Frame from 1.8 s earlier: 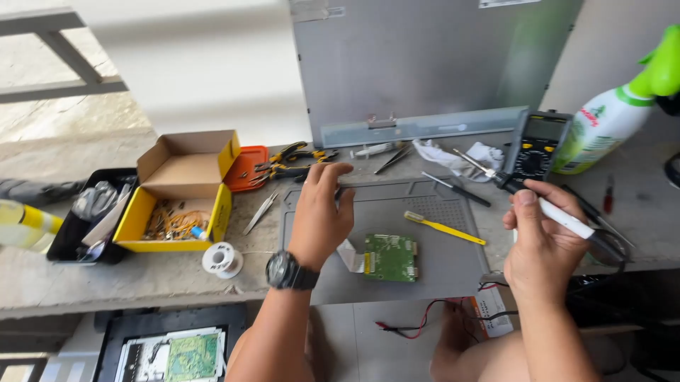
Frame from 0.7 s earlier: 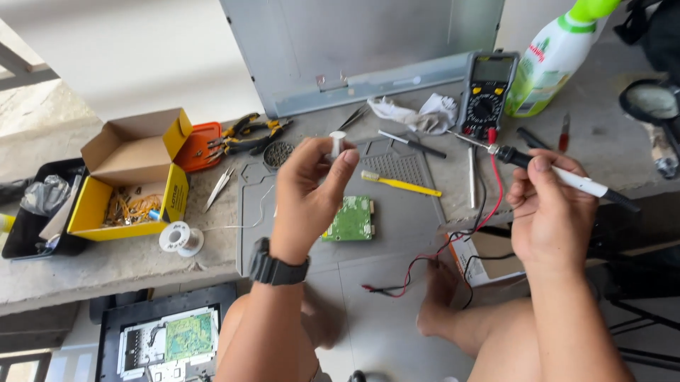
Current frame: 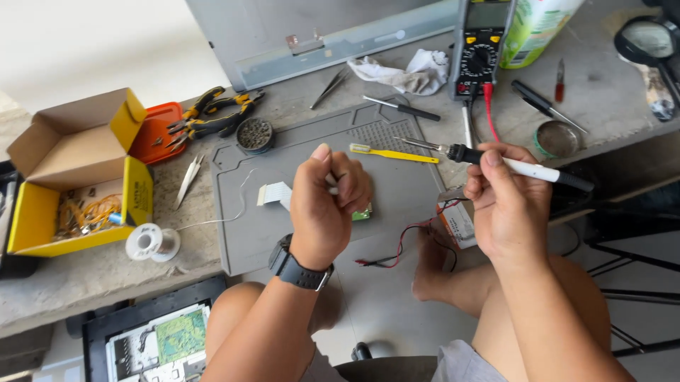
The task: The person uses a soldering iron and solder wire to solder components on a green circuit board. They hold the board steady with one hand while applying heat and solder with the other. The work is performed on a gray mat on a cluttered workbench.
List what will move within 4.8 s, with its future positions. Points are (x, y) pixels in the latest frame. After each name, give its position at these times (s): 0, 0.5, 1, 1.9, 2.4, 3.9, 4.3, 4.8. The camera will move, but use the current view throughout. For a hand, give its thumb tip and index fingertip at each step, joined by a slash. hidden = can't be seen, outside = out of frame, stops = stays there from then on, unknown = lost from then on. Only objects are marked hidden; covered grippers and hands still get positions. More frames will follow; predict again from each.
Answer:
white and black soldering iron: (489, 160) (487, 164) (498, 160) (487, 169) (480, 171) (455, 188) (451, 189) (450, 190)
flux syringe: (331, 184) (341, 186) (344, 183) (339, 180) (340, 180) (318, 173) (281, 166) (279, 164)
left hand: (328, 154)/(338, 197) (332, 158)/(346, 201) (339, 164)/(347, 198) (335, 162)/(343, 194) (335, 160)/(344, 193) (278, 138)/(316, 172) (228, 132)/(273, 160) (232, 131)/(271, 157)
right hand: (488, 153)/(488, 150) (482, 154)/(481, 149) (495, 154)/(496, 150) (482, 161)/(481, 157) (476, 164)/(475, 161) (447, 185)/(443, 183) stops

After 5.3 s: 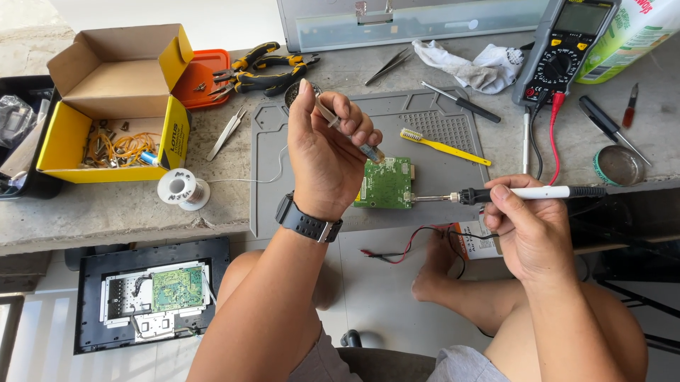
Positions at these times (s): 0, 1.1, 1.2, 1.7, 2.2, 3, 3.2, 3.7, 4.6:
white and black soldering iron: (501, 194) (503, 195) (503, 193) (504, 192) (524, 180) (508, 166) (505, 166) (493, 161) (502, 168)
flux syringe: (347, 129) (349, 129) (350, 129) (359, 116) (333, 34) (342, 56) stops
solder wire: (277, 178) (277, 178) (277, 178) (277, 178) (277, 178) (277, 178) (277, 178) (298, 133) (274, 100)
left hand: (307, 84)/(340, 120) (312, 83)/(344, 120) (313, 83)/(345, 120) (347, 96)/(348, 90) (338, 41)/(328, 45) (306, 96)/(308, 89) (259, 140)/(261, 136) (298, 133)/(304, 124) (281, 94)/(286, 95)
right hand: (496, 188)/(492, 187) (498, 189)/(493, 187) (498, 188)/(492, 187) (498, 185)/(494, 185) (520, 174)/(514, 173) (502, 161)/(497, 157) (501, 160)/(493, 157) (487, 153)/(482, 153) (499, 162)/(489, 158)

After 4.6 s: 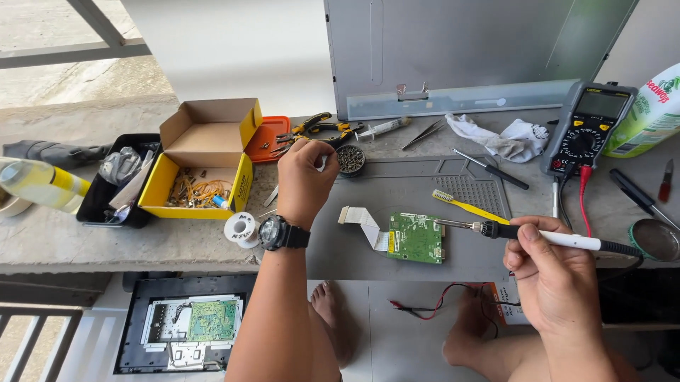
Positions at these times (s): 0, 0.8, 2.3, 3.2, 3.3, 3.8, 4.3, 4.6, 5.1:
white and black soldering iron: (528, 235) (520, 231) (516, 232) (485, 231) (475, 225) (491, 219) (485, 218) stops
solder wire: (324, 162) (326, 166) hidden (352, 181) (345, 183) (368, 201) (364, 196) (353, 200) (353, 197)
round tin of screws: (348, 160) (348, 160) (349, 161) (381, 196) stops
left hand: (331, 157)/(334, 158) (333, 163)/(336, 163) (361, 177)/(337, 136) (359, 183)/(359, 175) (353, 185)/(357, 185) (366, 199)/(364, 202) (364, 198)/(362, 198) (352, 202)/(351, 200) (349, 198)/(349, 197)
right hand: (526, 229)/(516, 224) (515, 226)/(508, 221) (511, 226)/(506, 221) (485, 228)/(484, 223) (472, 224)/(474, 219) (480, 215)/(488, 208) (474, 212)/(479, 207) stops

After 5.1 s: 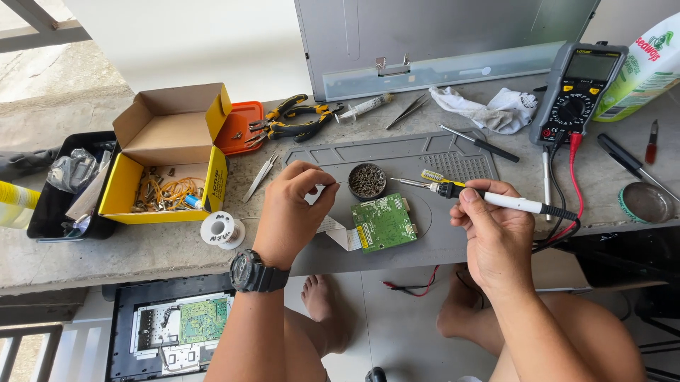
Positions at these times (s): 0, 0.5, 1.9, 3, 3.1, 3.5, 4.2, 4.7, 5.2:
white and black soldering iron: (476, 195) (477, 196) (517, 208) (503, 210) stops
solder wire: (337, 185) (350, 181) (377, 218) (391, 224) stops
left hand: (333, 185)/(332, 184) (346, 182)/(347, 181) (376, 219)/(368, 221) (383, 223)/(376, 230) (384, 223)/(376, 230) (386, 224)/(379, 230) stops
right hand: (466, 189)/(468, 183) (467, 191)/(470, 185) (514, 198)/(509, 203) (491, 200)/(493, 204) stops

